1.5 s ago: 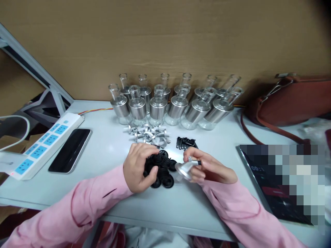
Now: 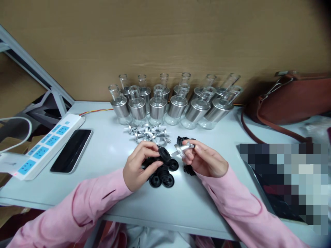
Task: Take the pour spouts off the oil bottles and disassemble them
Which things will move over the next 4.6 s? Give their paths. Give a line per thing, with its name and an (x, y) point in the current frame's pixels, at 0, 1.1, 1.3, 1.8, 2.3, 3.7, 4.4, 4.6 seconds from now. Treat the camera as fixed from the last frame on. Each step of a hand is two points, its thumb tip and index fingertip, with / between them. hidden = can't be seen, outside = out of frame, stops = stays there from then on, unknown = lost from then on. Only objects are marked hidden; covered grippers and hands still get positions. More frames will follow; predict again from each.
silver pour spout: (182, 149) (177, 155) (177, 155) (175, 158) (174, 167) (177, 156) (172, 154) (171, 153)
round black stopper: (164, 154) (170, 164) (170, 163) (169, 164) (168, 176) (174, 163) (172, 161) (172, 160)
left hand: (160, 161)/(160, 158) (164, 169)/(163, 167) (164, 170)/(163, 168) (166, 173)/(164, 165) (170, 196)/(175, 163) (179, 176)/(172, 158) (172, 170)/(171, 152) (170, 166)/(170, 153)
right hand: (192, 146)/(184, 143) (188, 150)/(179, 147) (188, 150)/(178, 148) (187, 153)/(177, 151) (183, 159)/(172, 158) (180, 150)/(169, 148) (175, 166)/(174, 156) (176, 164)/(174, 154)

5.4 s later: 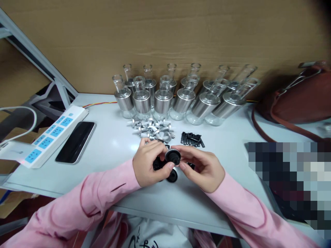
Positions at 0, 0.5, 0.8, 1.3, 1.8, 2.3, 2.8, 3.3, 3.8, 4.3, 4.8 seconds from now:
silver pour spout: (172, 151) (172, 154) (172, 154) (173, 156) (173, 162) (178, 159) (180, 158) (176, 154) (176, 153) (177, 154) (194, 163)
round black stopper: (173, 158) (173, 162) (173, 162) (173, 163) (174, 169) (178, 169) (178, 167) (174, 164) (175, 163) (175, 164) (197, 168)
black spout flip lever: hidden hidden hidden hidden hidden hidden hidden (202, 143) (202, 144) (200, 145) (189, 148)
left hand: (172, 162)/(164, 162) (171, 166)/(165, 163) (172, 166)/(167, 163) (171, 168)/(165, 166) (171, 174)/(163, 172) (176, 170)/(174, 160) (179, 177)/(180, 156) (169, 163)/(182, 159) (169, 164)/(181, 153) (173, 166)/(181, 155) (171, 161)/(177, 160)
right hand: (178, 164)/(170, 150) (178, 169)/(172, 154) (179, 170)/(174, 156) (180, 170)/(177, 159) (180, 175)/(178, 167) (178, 175)/(182, 161) (181, 169)/(184, 164) (211, 133)/(208, 131) (202, 141)/(204, 143) (204, 141)/(206, 142) (194, 141)/(196, 144)

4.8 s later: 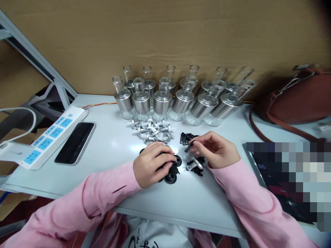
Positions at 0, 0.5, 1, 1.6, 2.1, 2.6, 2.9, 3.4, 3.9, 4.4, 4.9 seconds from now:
silver pour spout: (193, 164) (193, 164) (197, 163) (191, 174) (187, 171) (178, 165) (179, 163) (178, 163) (178, 162) (176, 159) (174, 157)
round black stopper: (197, 169) (197, 169) (194, 167) (188, 173) (182, 179) (173, 174) (173, 172) (173, 171) (174, 170) (173, 169) (172, 167)
black spout flip lever: (188, 148) (188, 153) (194, 152) (186, 154) (185, 153) (191, 155) (186, 153) (185, 152) (183, 150) (181, 151) (176, 147)
left hand: (171, 161)/(177, 161) (170, 161)/(176, 161) (170, 161)/(177, 160) (185, 175)/(188, 172) (179, 176)/(188, 173) (166, 173)/(181, 167) (166, 171)/(180, 166) (168, 170)/(181, 162) (170, 172)/(179, 163) (171, 170)/(175, 159) (171, 169)/(172, 158)
right hand: (193, 142)/(195, 144) (190, 149)/(190, 150) (196, 144)/(197, 145) (186, 145)/(188, 149) (185, 145)/(187, 149) (189, 144)/(189, 145) (185, 150)/(184, 148) (184, 153)/(180, 147) (182, 157)/(182, 143) (183, 162)/(181, 145) (177, 165)/(174, 145)

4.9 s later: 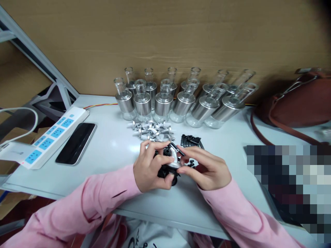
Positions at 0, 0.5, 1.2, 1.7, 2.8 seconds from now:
left hand: (172, 171)/(173, 160) (173, 172)/(171, 159) (172, 172)/(176, 161) (169, 169)/(181, 162) (171, 172)/(171, 158)
right hand: (178, 168)/(175, 147) (180, 162)/(174, 155) (184, 159)/(185, 155) (186, 153)/(185, 148) (175, 167)/(178, 154)

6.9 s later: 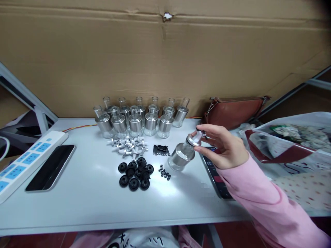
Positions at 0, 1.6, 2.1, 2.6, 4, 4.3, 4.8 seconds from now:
silver pour spout: (195, 138) (191, 107) (188, 108) stops
round black stopper: (192, 144) (189, 112) (186, 112) stops
black spout flip lever: (203, 133) (195, 103) (192, 102) stops
glass oil bottle with steel sleeve: (182, 155) (183, 123) (180, 123) stops
silver pour spout: hidden hidden hidden hidden (136, 158) (143, 161) (148, 165)
right hand: (195, 147)/(196, 128) (188, 114)/(190, 99) (187, 121)/(192, 104) (154, 158)/(164, 160) (154, 160)/(153, 157) (150, 166)/(148, 161) (154, 160)/(151, 159)

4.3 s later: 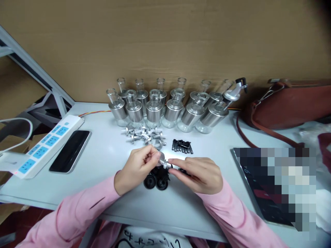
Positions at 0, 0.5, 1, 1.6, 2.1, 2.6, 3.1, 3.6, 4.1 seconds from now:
silver pour spout: (162, 161) (168, 166) (164, 165) (164, 164) (164, 165) (166, 168) (166, 167) (169, 173) (169, 173)
small black spout tip: hidden hidden (182, 165) (181, 165) (177, 153) (174, 159) (174, 158) (177, 163) (176, 164)
left hand: (160, 154)/(157, 163) (168, 182)/(163, 161) (166, 177)/(161, 163) (165, 176)/(160, 163) (166, 177)/(161, 164) (166, 179)/(163, 165) (167, 181)/(162, 166) (169, 189)/(165, 169) (171, 189)/(165, 171)
right hand: (172, 168)/(169, 162) (176, 160)/(172, 158) (187, 159)/(187, 160) (181, 164)/(179, 163) (179, 155)/(175, 151) (175, 160)/(174, 159) (181, 155)/(164, 154) (179, 161)/(164, 162) (177, 162)/(167, 166)

